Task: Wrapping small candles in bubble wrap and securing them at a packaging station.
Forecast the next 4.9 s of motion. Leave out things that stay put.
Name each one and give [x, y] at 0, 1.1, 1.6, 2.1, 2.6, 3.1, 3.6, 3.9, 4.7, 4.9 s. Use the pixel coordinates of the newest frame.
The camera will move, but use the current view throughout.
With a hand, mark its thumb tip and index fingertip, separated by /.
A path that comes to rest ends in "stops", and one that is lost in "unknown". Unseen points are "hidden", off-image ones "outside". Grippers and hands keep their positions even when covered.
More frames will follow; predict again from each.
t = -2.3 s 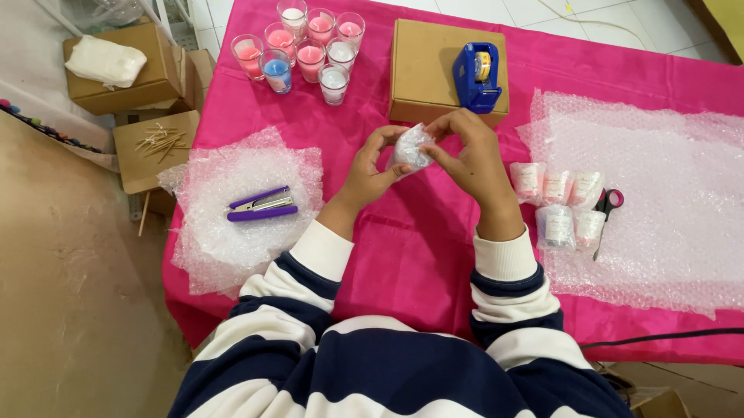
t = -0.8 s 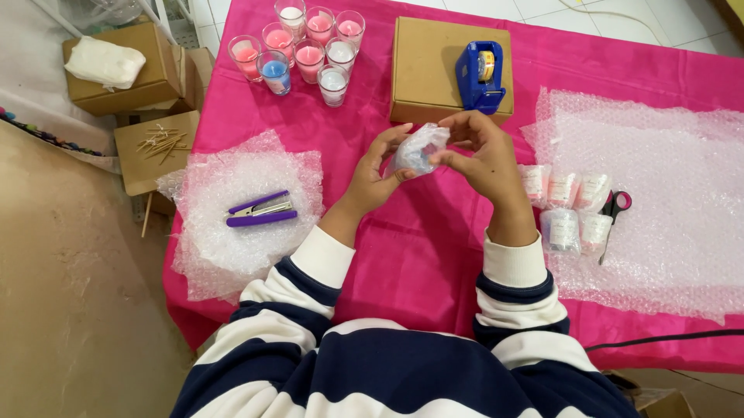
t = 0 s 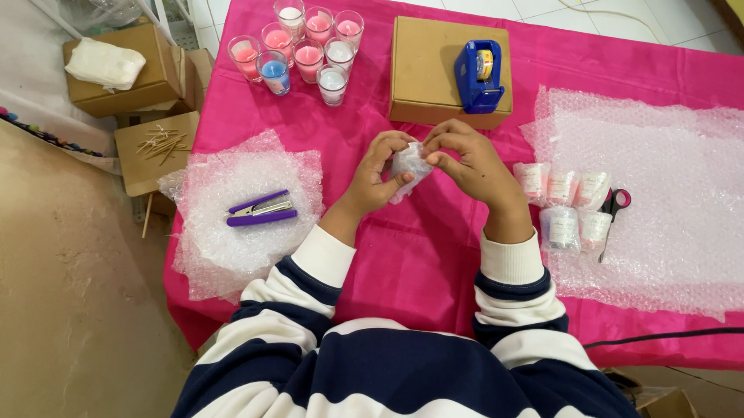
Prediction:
blue glass candle in bubble wrap: [409, 167] [411, 157] [411, 155] [398, 152] [394, 153] [399, 148] [401, 148] [396, 148] [399, 151] [410, 157]
left hand: [415, 176]/[410, 151] [423, 176]/[410, 153] [423, 172]/[410, 155] [416, 162]/[401, 148] [418, 162]/[400, 138] [417, 162]/[399, 138] [419, 165]/[400, 139] [418, 165]/[399, 141] [419, 169]/[397, 135] [423, 173]/[407, 139]
right hand: [422, 156]/[425, 157] [414, 159]/[423, 129] [424, 145]/[427, 134] [410, 142]/[409, 149] [413, 145]/[411, 143] [423, 138]/[413, 138] [428, 134]/[420, 142] [413, 145]/[412, 160] [415, 147]/[427, 132] [409, 175]/[422, 121]

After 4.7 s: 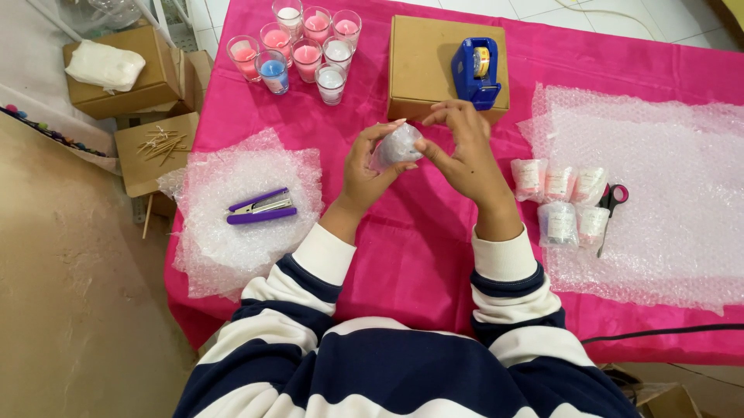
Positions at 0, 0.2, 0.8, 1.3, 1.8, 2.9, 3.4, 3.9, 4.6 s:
blue glass candle in bubble wrap: [399, 146] [409, 153] [442, 120] [442, 138] [444, 152] [431, 144] [427, 149] [429, 141] [424, 138]
left hand: [419, 165]/[396, 131] [422, 169]/[406, 134] [413, 104]/[437, 125] [432, 140]/[432, 126] [436, 151]/[444, 138] [432, 145]/[431, 129] [425, 144]/[424, 133] [431, 139]/[424, 120] [422, 127]/[422, 116]
right hand: [414, 143]/[426, 128] [408, 170]/[421, 117] [435, 151]/[456, 114] [455, 121]/[467, 97] [463, 113]/[480, 106] [427, 147]/[441, 129] [425, 140]/[435, 129] [427, 141]/[437, 125] [424, 140]/[432, 120]

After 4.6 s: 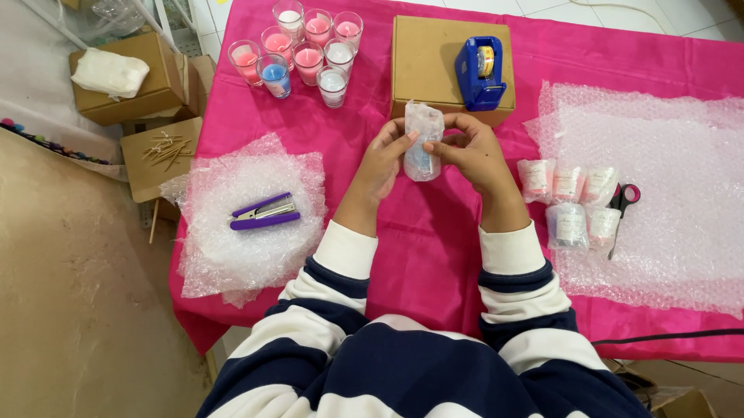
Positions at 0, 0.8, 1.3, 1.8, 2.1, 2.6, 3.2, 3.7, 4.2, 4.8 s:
left hand: [420, 133]/[420, 121] [425, 147]/[418, 125] [424, 141]/[414, 119] [423, 138]/[417, 116] [417, 136]/[413, 120] [406, 133]/[407, 119] [405, 124]/[411, 120] [408, 130]/[409, 122] [406, 131]/[412, 110] [406, 134]/[410, 109]
right hand: [422, 146]/[430, 126] [426, 138]/[432, 129] [427, 131]/[431, 121] [428, 133]/[429, 119] [426, 133]/[428, 122] [418, 172]/[421, 125] [415, 174]/[417, 127] [426, 164]/[421, 126] [458, 134]/[472, 88] [496, 75]/[499, 79]

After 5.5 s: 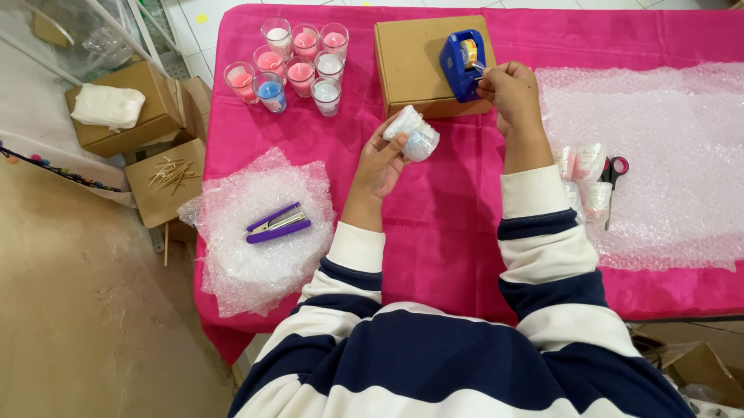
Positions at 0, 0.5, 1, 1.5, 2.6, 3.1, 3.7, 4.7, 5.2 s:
strip of clear tape: [479, 69] [480, 79] [481, 87] [477, 100] [422, 124] [423, 124] [421, 127] hidden hidden
left hand: [404, 136]/[402, 113] [402, 135]/[401, 112] [404, 135]/[402, 115] [406, 133]/[401, 112] [419, 136]/[400, 106] [425, 138]/[405, 106] [423, 137]/[401, 105] [410, 130]/[398, 110] [409, 131]/[406, 120]
right hand: [486, 76]/[491, 77] [485, 84]/[497, 86] [482, 90]/[486, 95] [480, 102]/[483, 107] [418, 125]/[421, 130] [420, 126]/[425, 131] [419, 129]/[424, 133] [415, 131]/[433, 138] [418, 138]/[429, 140]

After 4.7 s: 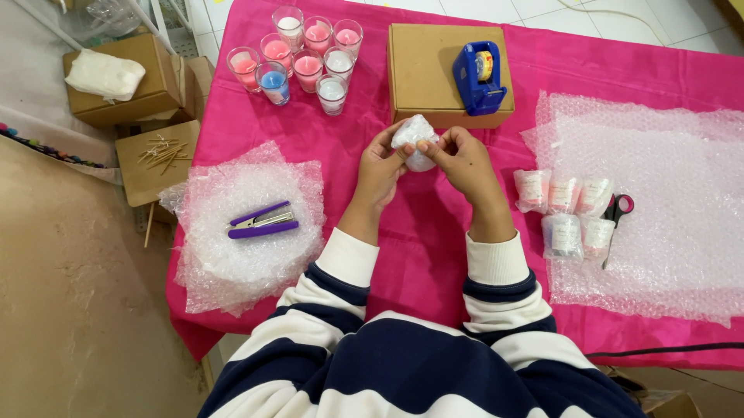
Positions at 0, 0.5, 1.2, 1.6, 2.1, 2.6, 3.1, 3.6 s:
blue glass candle in bubble wrap: [416, 142] [414, 147] [455, 189] [541, 236] [538, 240] [543, 241] [539, 244] hidden
left hand: [415, 142]/[405, 119] [413, 142]/[412, 130] [439, 156]/[457, 155] [492, 200]/[497, 236] [528, 231]/[510, 211] [531, 236]/[514, 217] [497, 178]/[475, 158] [429, 139]/[427, 97]
right hand: [420, 143]/[437, 152] [422, 150]/[434, 154] [455, 207]/[453, 169] [546, 229]/[546, 212] [567, 224]/[558, 221] [547, 234]/[556, 228] [539, 188]/[580, 166] [469, 106]/[506, 83]

